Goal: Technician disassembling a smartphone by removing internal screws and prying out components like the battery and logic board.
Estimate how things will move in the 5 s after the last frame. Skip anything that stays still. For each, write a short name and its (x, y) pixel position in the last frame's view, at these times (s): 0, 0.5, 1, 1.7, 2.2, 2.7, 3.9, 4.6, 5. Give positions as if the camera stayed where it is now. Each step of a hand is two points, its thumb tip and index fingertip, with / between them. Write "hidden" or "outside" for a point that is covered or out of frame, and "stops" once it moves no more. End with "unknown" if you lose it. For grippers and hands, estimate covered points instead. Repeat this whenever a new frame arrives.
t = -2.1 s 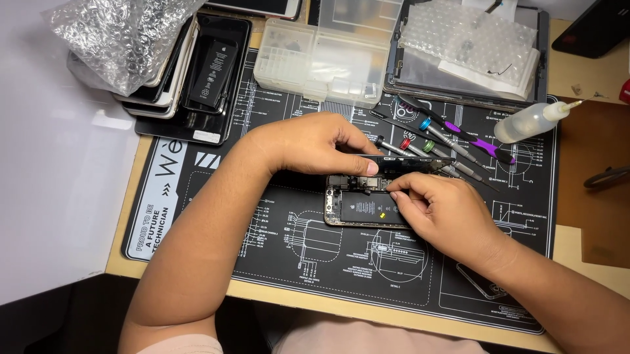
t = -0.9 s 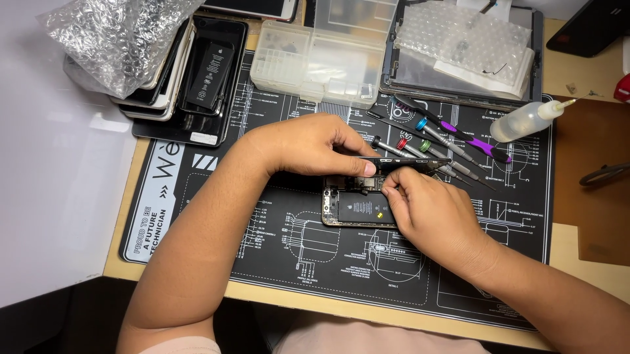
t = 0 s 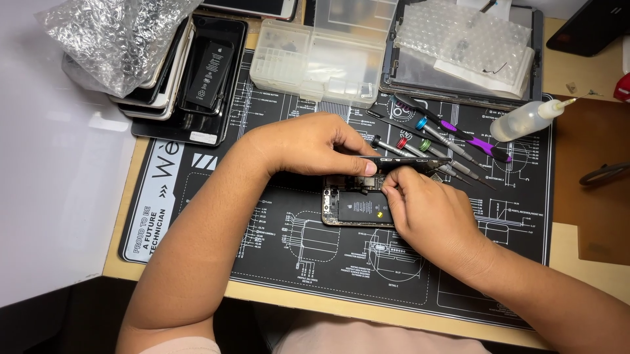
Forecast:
dark metal tweezers: (398, 126) (398, 126) (398, 126) (398, 126) (398, 126) (398, 126) (398, 126) (398, 126) (383, 118)
left hand: (379, 174)/(382, 165) (378, 173)/(381, 166) (377, 170)/(379, 166) (378, 171)/(376, 169) (376, 170)/(375, 169) (374, 168)/(370, 172) (376, 167)/(367, 176) (367, 186)/(381, 170) (366, 189)/(381, 170)
right hand: (388, 190)/(395, 191) (395, 189)/(395, 187) (393, 195)/(393, 189) (389, 190)/(394, 191) (391, 194)/(395, 192) (391, 191)/(397, 192) (393, 191)/(395, 191) (457, 150)/(458, 156) (406, 124)/(401, 123)

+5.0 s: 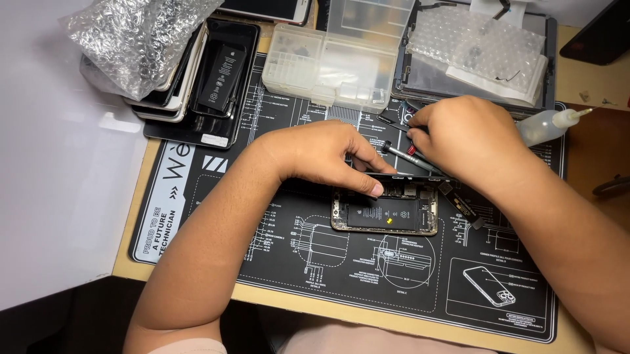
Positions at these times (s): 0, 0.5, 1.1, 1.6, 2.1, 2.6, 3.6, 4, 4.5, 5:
dark metal tweezers: (396, 124) (398, 118) (586, 164) (446, 264) (467, 261) (445, 236) (408, 275) (399, 276) stops
left hand: (380, 195)/(394, 176) (379, 193)/(394, 177) (382, 192)/(394, 174) (381, 189)/(393, 174) (385, 189)/(392, 171) (387, 184)/(392, 170) (386, 182)/(391, 171) (382, 183)/(392, 172) (383, 181)/(392, 171) (387, 177)/(388, 181)
right hand: (418, 130)/(413, 128) (416, 134)/(418, 129) (546, 169)/(611, 143) (438, 261)/(442, 248) (428, 248)/(430, 245) (422, 236)/(419, 233) (398, 268)/(395, 264) (397, 269)/(395, 263) (401, 270)/(394, 263) (402, 269)/(394, 262)

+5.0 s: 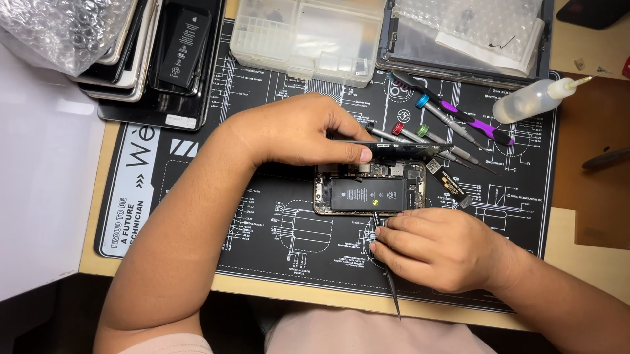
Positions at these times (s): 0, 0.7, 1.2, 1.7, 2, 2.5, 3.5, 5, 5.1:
opened smartphone with black screen: (370, 181) (382, 179) (394, 181) stops
dark metal tweezers: (387, 265) (400, 260) (395, 262) (388, 266) (384, 265) (386, 246) (387, 231) (395, 218) (394, 218)
left hand: (369, 158)/(371, 162) (371, 157)/(401, 129) (366, 196)/(370, 183) (368, 209)/(370, 179) (366, 206)/(371, 181) (366, 212)/(370, 177) (369, 210)/(370, 182) stops
right hand: (387, 255)/(378, 248) (400, 247)/(385, 235) (400, 245)/(381, 235) (370, 255)/(371, 234) (368, 266)/(367, 234) (380, 260)/(375, 232) (385, 257)/(376, 231) (382, 258)/(386, 222) (378, 264)/(385, 220)

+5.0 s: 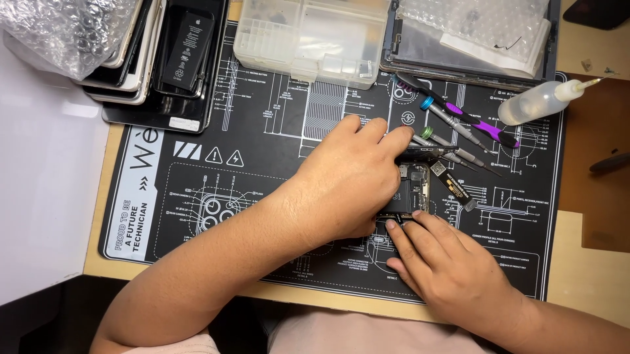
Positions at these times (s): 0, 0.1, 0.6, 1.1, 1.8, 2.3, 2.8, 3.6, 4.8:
opened smartphone with black screen: (400, 184) (399, 184) (397, 183) (399, 183) (400, 182) (400, 181) (401, 181) (398, 182) (383, 184)
black phone battery with white adhesive: (398, 198) (398, 198) (398, 198) (398, 198) (401, 195) (402, 189) (404, 183) (402, 179) (419, 197)
dark metal tweezers: (400, 220) (399, 221) (402, 221) (406, 219) (437, 262) (450, 262) (459, 265) (485, 263) (495, 229)
left hand: (374, 207)/(374, 186) (376, 209)/(375, 182) (384, 210)/(374, 180) (381, 211)/(372, 184) (389, 213)/(377, 179) (394, 200)/(375, 175) (397, 192)/(381, 176) (398, 177)/(379, 167) (364, 161)/(397, 153)
right hand: (387, 261)/(391, 224) (383, 267)/(390, 223) (402, 249)/(396, 222) (406, 245)/(400, 220) (405, 233)/(411, 221) (414, 235)/(412, 220) (416, 243)/(414, 218) (464, 243)/(446, 224) (471, 199)/(467, 192)

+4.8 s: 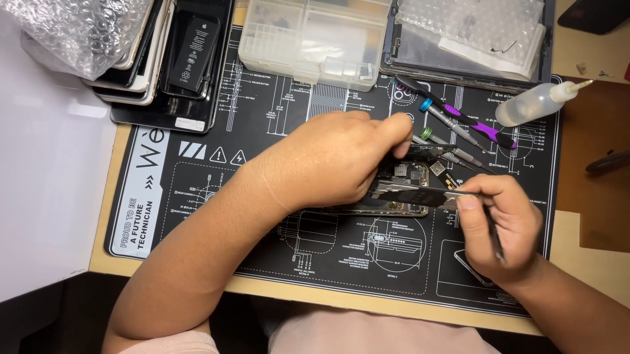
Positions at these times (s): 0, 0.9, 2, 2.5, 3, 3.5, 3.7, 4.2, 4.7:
black phone battery with white adhesive: (417, 196) (459, 143) (423, 99) (406, 117) (253, 121) (242, 127) (245, 136) (244, 126) (243, 111)
dark metal tweezers: (491, 226) (597, 195) (513, 136) (475, 171) (467, 166) (436, 146) (432, 148) (417, 144) (404, 142)
left hand: (363, 160)/(395, 152) (368, 215)/(396, 150) (365, 231)/(391, 158) (403, 83)/(407, 79) (259, 86)/(266, 83) (246, 93)/(242, 85) (265, 116)/(239, 81) (268, 105)/(238, 76) (374, 228)/(374, 162)
right hand: (468, 197)/(464, 191) (511, 165)/(496, 165) (453, 134)/(456, 134) (422, 167)/(417, 163) (434, 163)/(439, 149) (438, 154)/(421, 134) (427, 147)/(425, 145) (430, 152)/(409, 144) (460, 139)/(436, 139)

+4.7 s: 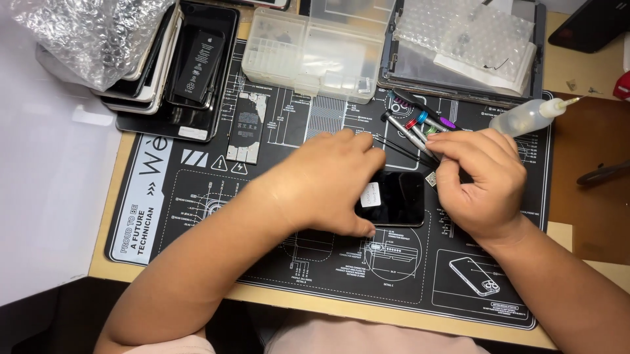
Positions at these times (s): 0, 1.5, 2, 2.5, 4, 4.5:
opened smartphone with black screen: (379, 199) (388, 196) (370, 198) (367, 194) stops
left hand: (370, 236)/(370, 172) (380, 223)/(373, 171) (372, 177)/(371, 176) (368, 152)/(357, 169) (371, 156)/(358, 171) (371, 156)/(365, 168)
right hand: (453, 151)/(430, 151) (385, 217)/(395, 158) (413, 197)/(444, 138) (395, 210)/(372, 188) (368, 212)/(353, 191) (366, 215)/(348, 201)

